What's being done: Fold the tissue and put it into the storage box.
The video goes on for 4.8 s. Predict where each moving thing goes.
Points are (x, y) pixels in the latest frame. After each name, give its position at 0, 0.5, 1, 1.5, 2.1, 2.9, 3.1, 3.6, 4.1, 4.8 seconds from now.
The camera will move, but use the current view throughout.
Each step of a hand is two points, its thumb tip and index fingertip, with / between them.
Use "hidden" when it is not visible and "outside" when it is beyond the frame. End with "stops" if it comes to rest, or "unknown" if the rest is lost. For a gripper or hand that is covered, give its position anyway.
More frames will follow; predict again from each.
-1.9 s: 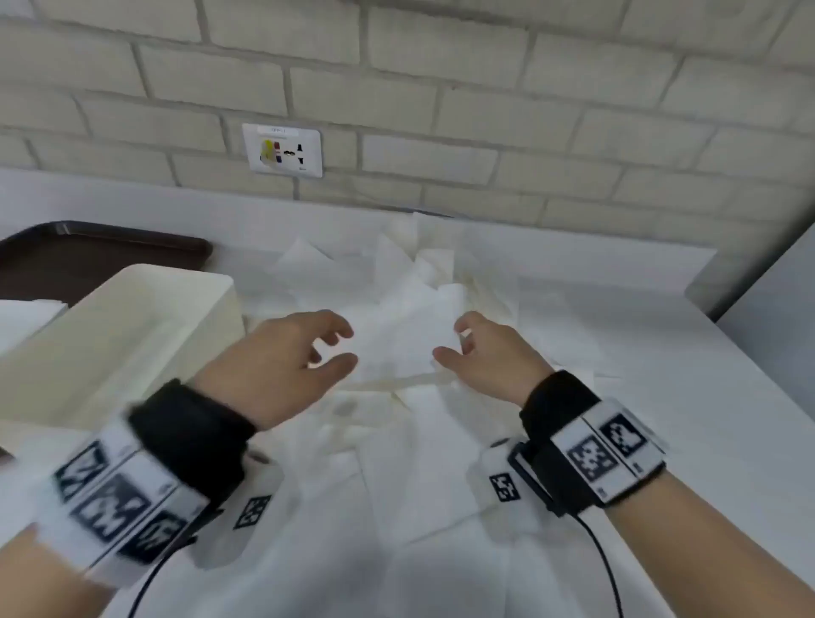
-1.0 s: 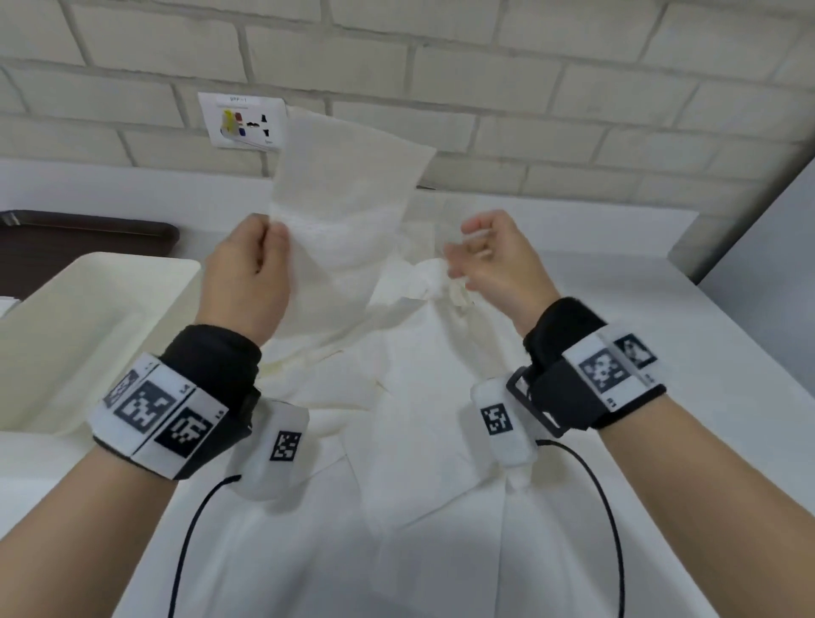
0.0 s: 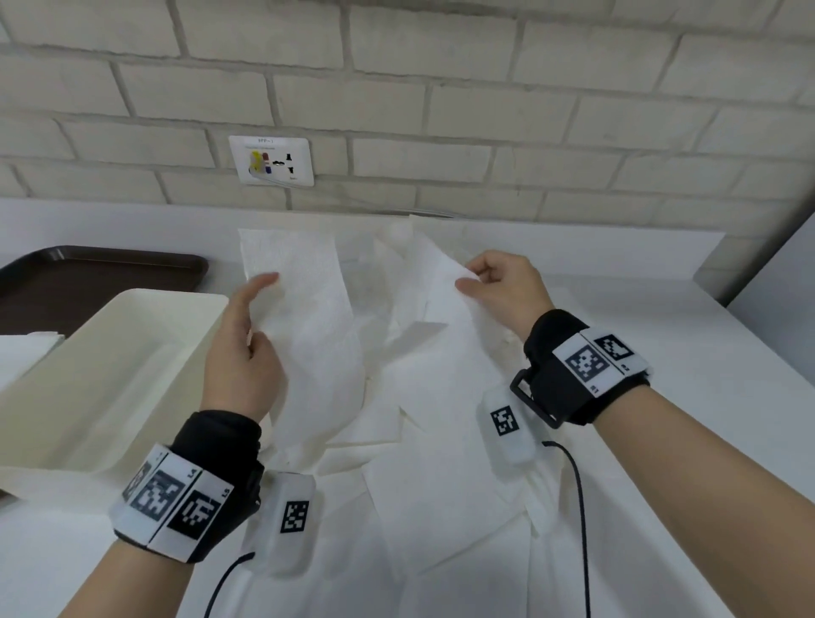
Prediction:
stack of white tissues: (309, 334) (342, 354) (377, 340) (321, 343) (337, 352) (325, 359) (315, 366) (315, 373) (328, 380) (321, 355)
left hand: (252, 341)/(278, 272) (312, 285)/(346, 289) (312, 267)/(348, 277) (279, 299)/(295, 301) (292, 316)/(315, 290) (273, 312)/(286, 303) (258, 324)/(268, 311) (257, 333)/(234, 301) (272, 346)/(295, 321) (290, 320)/(288, 277)
right hand: (455, 278)/(460, 272) (477, 167)/(495, 156) (414, 309)/(410, 266) (441, 357)/(447, 335) (494, 220)/(490, 215) (417, 339)/(395, 295) (406, 335)/(387, 303) (450, 305)/(422, 297) (454, 302)/(431, 304) (428, 199)/(415, 136)

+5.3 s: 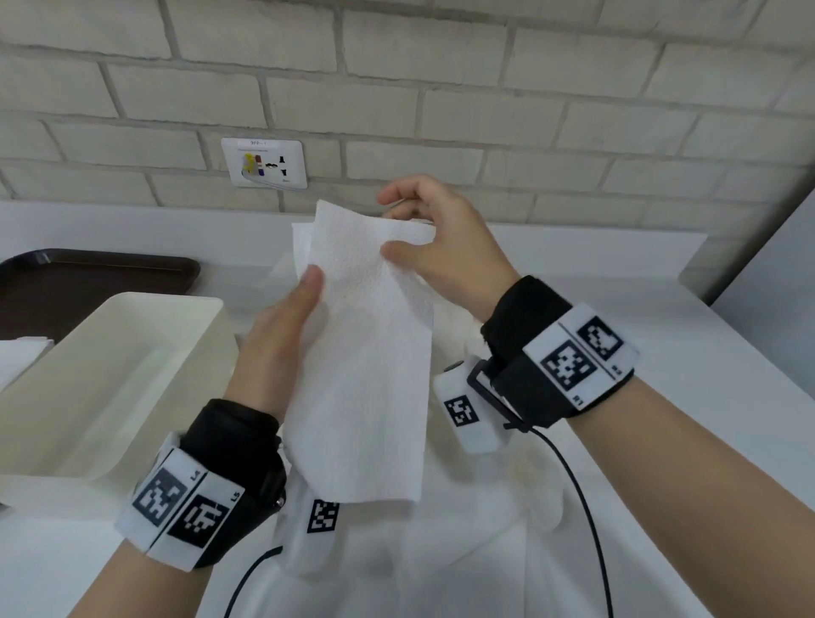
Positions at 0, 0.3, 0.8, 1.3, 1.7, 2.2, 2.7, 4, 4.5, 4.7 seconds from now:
stack of white tissues: (364, 354) (366, 345) (402, 316) (530, 297) (535, 324) (513, 300) (507, 298) (411, 349) (416, 287) (380, 298)
left hand: (325, 275)/(358, 288) (331, 285)/(356, 284) (406, 321)/(379, 278) (497, 321)/(485, 283) (508, 365)/(500, 311) (489, 331)/(476, 284) (485, 327)/(477, 290) (384, 354)/(370, 323) (375, 301)/(357, 287) (369, 315)/(345, 297)
right hand: (383, 246)/(376, 203) (383, 254)/(416, 216) (422, 269)/(432, 258) (546, 296)/(555, 272) (556, 341)/(560, 317) (528, 323)/(535, 300) (526, 324)/(530, 297) (459, 335)/(431, 315) (444, 263)/(425, 238) (404, 283)/(390, 262)

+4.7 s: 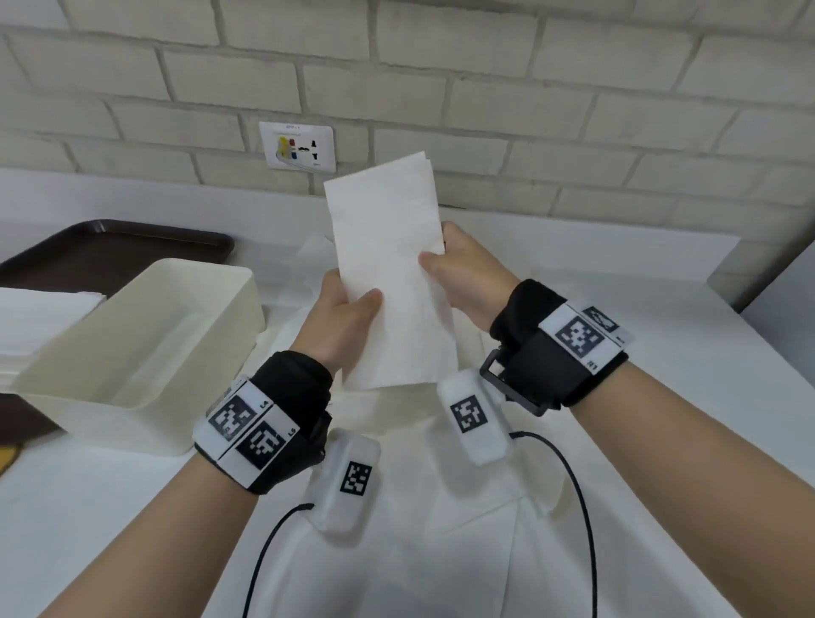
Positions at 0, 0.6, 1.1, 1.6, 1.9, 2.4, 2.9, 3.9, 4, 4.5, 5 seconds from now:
stack of white tissues: (392, 271) (260, 328) (127, 236) (98, 343) (165, 371) (161, 393) (131, 400) stops
stack of white tissues: hidden hidden hidden hidden hidden hidden hidden (336, 417) (346, 395) (340, 320) (327, 252)
cream plastic storage box: (146, 347) (146, 347) (179, 375) (160, 396) (142, 388) (126, 395) (118, 393) (104, 391) stops
left hand: (381, 286)/(361, 270) (223, 327)/(223, 287) (116, 402)/(133, 378) (89, 458)/(109, 460) (91, 462)/(107, 461) (76, 478)/(92, 478) (71, 493)/(76, 467) (324, 427)/(309, 419) (337, 415)/(319, 411) (385, 344)/(347, 293) (310, 249)/(328, 254)
right hand: (416, 259)/(405, 240) (297, 248)/(277, 233) (188, 168)/(164, 165) (149, 281)/(124, 278) (186, 314)/(164, 314) (184, 328)/(190, 321) (209, 357)/(219, 353) (328, 413)/(328, 414) (314, 391)/(320, 387) (331, 272)/(340, 271) (358, 223)/(375, 204)

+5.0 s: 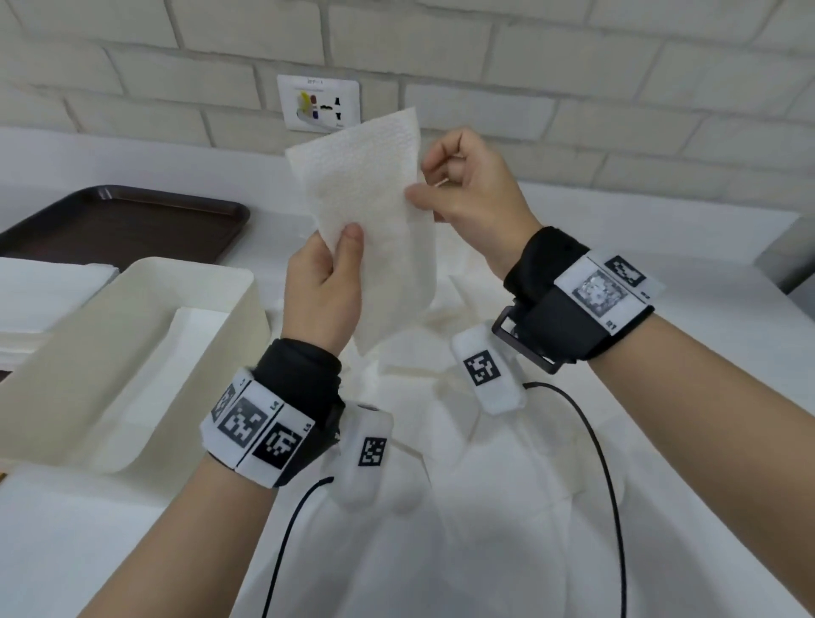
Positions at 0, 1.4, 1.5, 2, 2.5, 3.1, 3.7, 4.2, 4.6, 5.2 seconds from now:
stack of white tissues: (372, 223) (354, 245) (407, 261) (407, 283) (342, 288) (346, 298) (338, 297) (325, 295) (333, 286) (411, 299)
left hand: (352, 219)/(375, 226) (331, 218)/(361, 229) (353, 224)/(382, 232) (340, 208)/(389, 218) (306, 252)/(312, 225) (311, 262)/(313, 235) (299, 262)/(307, 238) (288, 262)/(294, 241) (291, 249)/(310, 237) (353, 239)/(366, 218)
right hand: (406, 190)/(430, 167) (461, 132)/(444, 116) (443, 147)/(429, 138) (419, 189)/(415, 170) (448, 358)/(447, 311) (441, 442)/(386, 360) (438, 435)/(370, 386) (403, 375)/(393, 372) (442, 171)/(463, 171) (437, 210)/(430, 225)

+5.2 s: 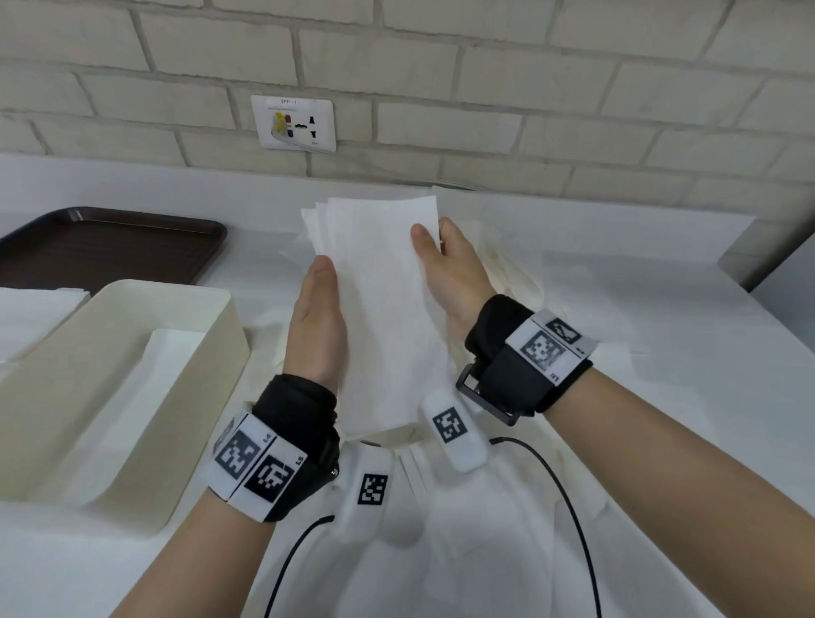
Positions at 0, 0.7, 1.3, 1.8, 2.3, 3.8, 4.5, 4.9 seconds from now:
stack of white tissues: (388, 312) (323, 318) (289, 308) (332, 299) (430, 287) (492, 154) (471, 244) (460, 246)
left hand: (328, 256)/(340, 235) (281, 282)/(286, 264) (242, 281)/(254, 265) (294, 261)/(310, 246) (381, 240)/(406, 223) (459, 193)/(459, 169) (449, 249)/(440, 223) (437, 270)/(430, 235)
right hand: (411, 224)/(405, 239) (400, 427)/(399, 363) (413, 297)/(423, 316) (462, 202)/(458, 214) (446, 243)/(465, 239) (492, 215)/(525, 179) (487, 250)/(493, 232) (480, 257)/(482, 235)

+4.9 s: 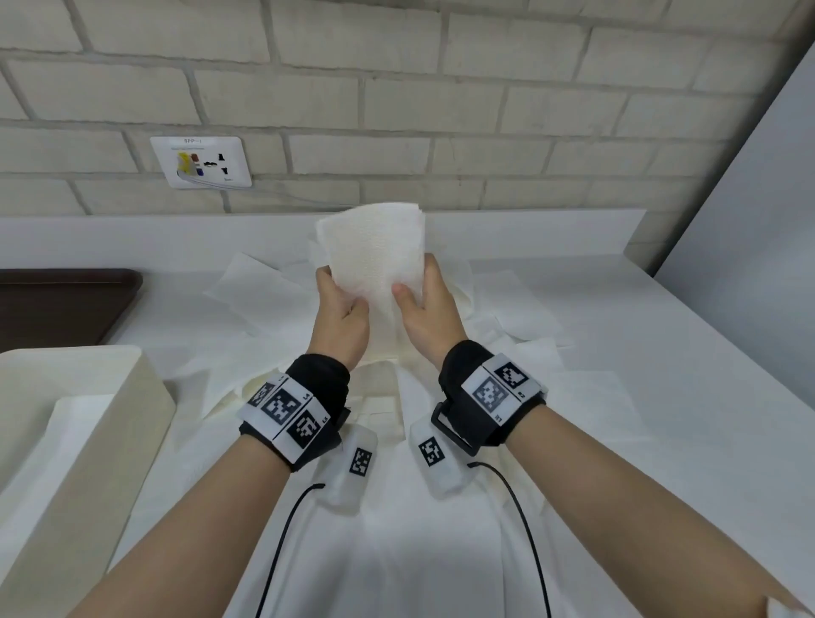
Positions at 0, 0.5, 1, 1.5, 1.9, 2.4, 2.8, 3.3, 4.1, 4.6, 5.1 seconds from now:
stack of white tissues: (378, 270) (347, 273) (353, 310) (348, 273) (305, 286) (260, 368) (204, 385) outside outside stops
single white tissue: hidden hidden hidden hidden hidden hidden hidden hidden (201, 465) (201, 465) (221, 421)
left hand: (359, 296)/(348, 263) (335, 285)/(324, 243) (321, 327)/(321, 307) (305, 278)/(272, 277) (271, 283)/(261, 270) (214, 382)/(219, 342) (188, 412)/(161, 357) outside outside (54, 440)/(64, 432) (191, 431)/(162, 399)
right hand: (398, 279)/(399, 258) (380, 237)/(353, 236) (386, 296)/(359, 279) (375, 264)/(365, 250) (338, 260)/(337, 247) (276, 273)/(271, 248) (246, 265)/(218, 246) (84, 294)/(16, 279) (85, 388)/(62, 397) (218, 474)/(156, 466) (188, 414)/(196, 407)

